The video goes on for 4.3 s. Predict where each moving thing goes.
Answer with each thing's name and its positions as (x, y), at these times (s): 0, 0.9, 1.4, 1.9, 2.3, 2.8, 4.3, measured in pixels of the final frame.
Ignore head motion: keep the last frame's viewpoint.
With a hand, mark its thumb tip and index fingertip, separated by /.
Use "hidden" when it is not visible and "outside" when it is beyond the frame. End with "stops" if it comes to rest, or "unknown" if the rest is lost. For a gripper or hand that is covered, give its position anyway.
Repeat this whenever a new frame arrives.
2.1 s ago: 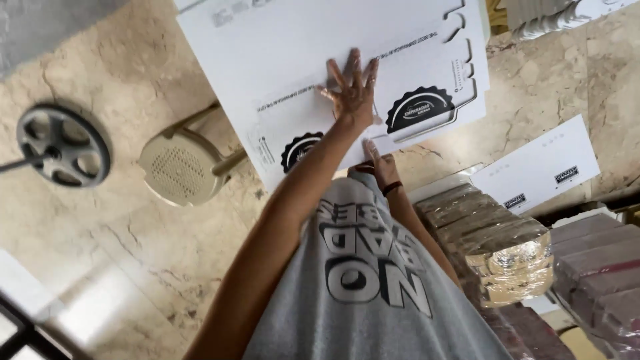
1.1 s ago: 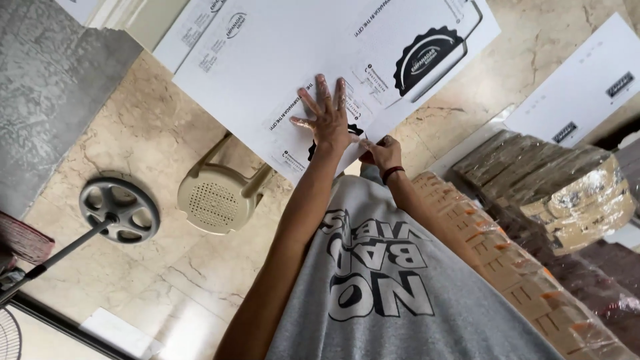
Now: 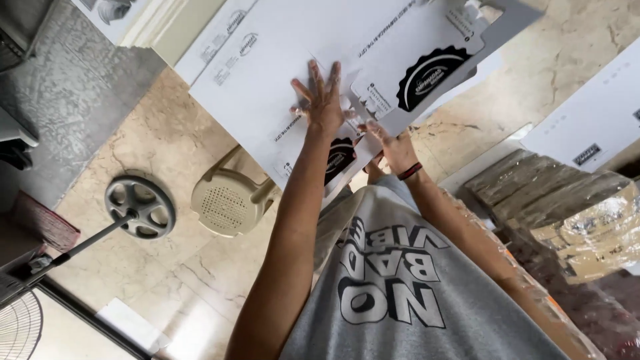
white printed die-cut cardboard sheet: (335, 60) (319, 87) (324, 76) (321, 53) (320, 55) (291, 65) (321, 65)
left hand: (351, 112)/(333, 62) (303, 159)/(303, 116) (271, 162)/(278, 162) (274, 148)/(290, 154) (256, 149)/(280, 153) (240, 136)/(271, 149) (271, 199)/(250, 202)
right hand: (369, 122)/(359, 126) (312, 187)/(314, 179) (301, 211)/(312, 218) (286, 157)/(293, 159) (262, 148)/(284, 152) (246, 151)/(270, 154) (343, 97)/(358, 107)

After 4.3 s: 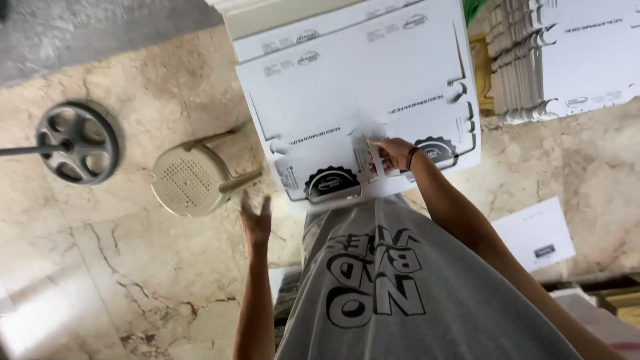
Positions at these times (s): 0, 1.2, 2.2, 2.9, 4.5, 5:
white printed die-cut cardboard sheet: (360, 110) (363, 105) (362, 100) (360, 97) (359, 103) (352, 106)
left hand: (269, 194)/(244, 190) (341, 123)/(334, 99) (366, 121)/(385, 131) (362, 106)/(376, 117) (349, 200)/(348, 187) (335, 204)/(335, 190)
right hand: (366, 141)/(371, 155) (376, 128)/(369, 147) (377, 118)/(397, 133) (371, 112)/(396, 123) unknown

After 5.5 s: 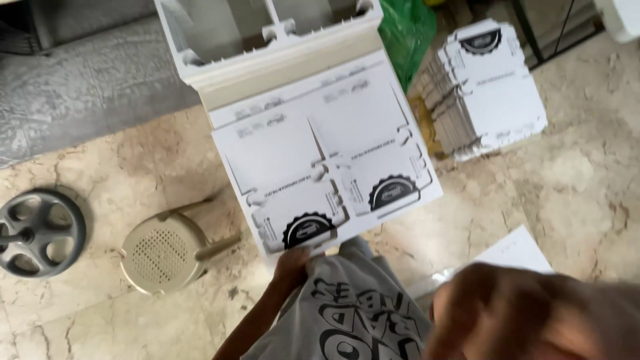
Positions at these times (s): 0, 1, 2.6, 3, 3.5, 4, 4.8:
white printed die-cut cardboard sheet: (325, 160) (338, 184) (315, 164) (326, 158) (337, 153) (341, 150) (326, 151)
left hand: (316, 257)/(311, 249) (348, 116)/(334, 105) (271, 248)/(276, 248) (262, 252)/(250, 246) (413, 165)/(385, 140) (423, 166)/(400, 138) (417, 186)/(408, 150)
right hand: outside/(632, 263) (369, 234)/(357, 238) (413, 161)/(435, 158) (429, 188)/(434, 188) (429, 179)/(428, 175) (430, 183)/(427, 182) (424, 188)/(426, 193)

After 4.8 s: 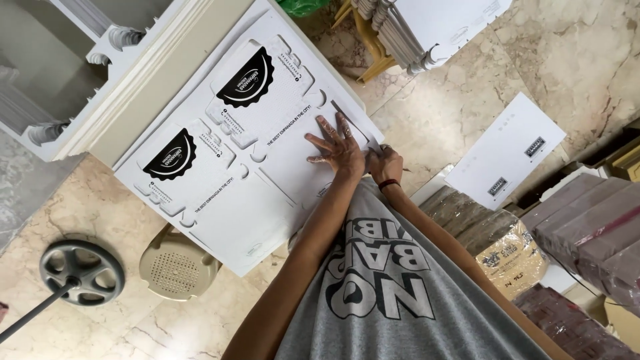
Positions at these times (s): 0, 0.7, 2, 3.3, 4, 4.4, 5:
white printed die-cut cardboard sheet: (250, 155) (260, 155) (255, 169) (248, 168) (258, 172) (265, 170) (259, 197)
white box blank with black logo: hidden hidden hidden hidden (302, 139) (303, 136) (315, 135)
left hand: (362, 152)/(338, 117) (345, 162)/(337, 126) (299, 189)/(317, 160) (309, 190)/(322, 150) (356, 210)/(351, 181) (366, 188)/(363, 176) (317, 240)/(319, 227)
right hand: (371, 150)/(377, 149) (370, 146)/(377, 140) (304, 214)/(311, 211) (309, 210)/(309, 205) (375, 158)/(380, 156) (389, 167)/(378, 168) (346, 162)/(344, 156)

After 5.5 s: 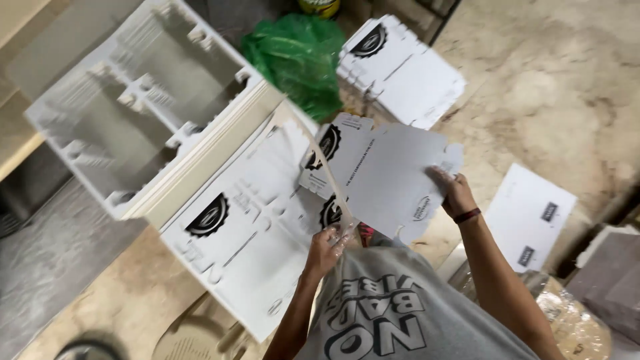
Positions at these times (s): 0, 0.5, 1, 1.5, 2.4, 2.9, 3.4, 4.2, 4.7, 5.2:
white printed die-cut cardboard sheet: (265, 225) (273, 215) (276, 203) (276, 203) (266, 226) (261, 234) (258, 231) (255, 233) (253, 239) (260, 234)
white box blank with black logo: (385, 175) (477, 54) (403, 70) (405, 58) (355, 118) stops
left hand: (352, 241)/(347, 237) (354, 222)/(342, 212) (342, 297)/(326, 296) unknown
right hand: (436, 170)/(430, 171) (552, 51)/(541, 46) (469, 95)/(462, 109) (448, 75)/(455, 78) (349, 267)/(347, 262) (321, 255)/(328, 269) (315, 258)/(319, 268) (305, 278)/(313, 275) (308, 258)/(316, 264) (309, 260)/(315, 270)

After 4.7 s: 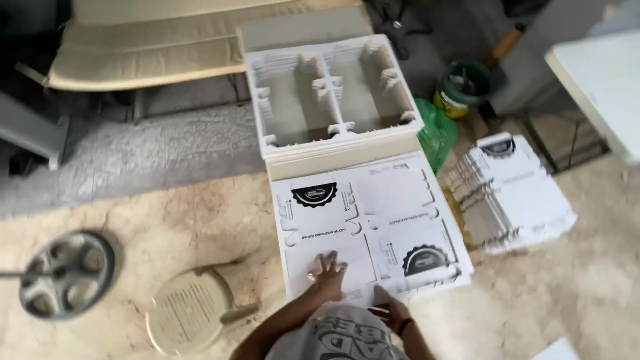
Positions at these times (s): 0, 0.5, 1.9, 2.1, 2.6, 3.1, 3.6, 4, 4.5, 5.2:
white printed die-cut cardboard sheet: (360, 235) (364, 235) (368, 235) (369, 234) (370, 230) (375, 224) (374, 231) (360, 236) (361, 233) (363, 244)
left hand: (340, 296)/(345, 266) (362, 296)/(351, 264) (371, 298)/(363, 261) (367, 296)/(362, 257) (359, 295)/(361, 256) (360, 296)/(362, 256) (317, 299)/(340, 282) (308, 296)/(335, 291) (304, 308)/(336, 292) (318, 307)/(340, 292)
right hand: (377, 285)/(373, 297) (373, 288)/(370, 301) (387, 295)/(381, 306) (383, 291)/(376, 305) (376, 290)/(371, 310) (377, 294)/(372, 318) (373, 294)/(366, 314) (317, 305)/(313, 324) (320, 311)/(314, 326) (317, 322)/(309, 335)

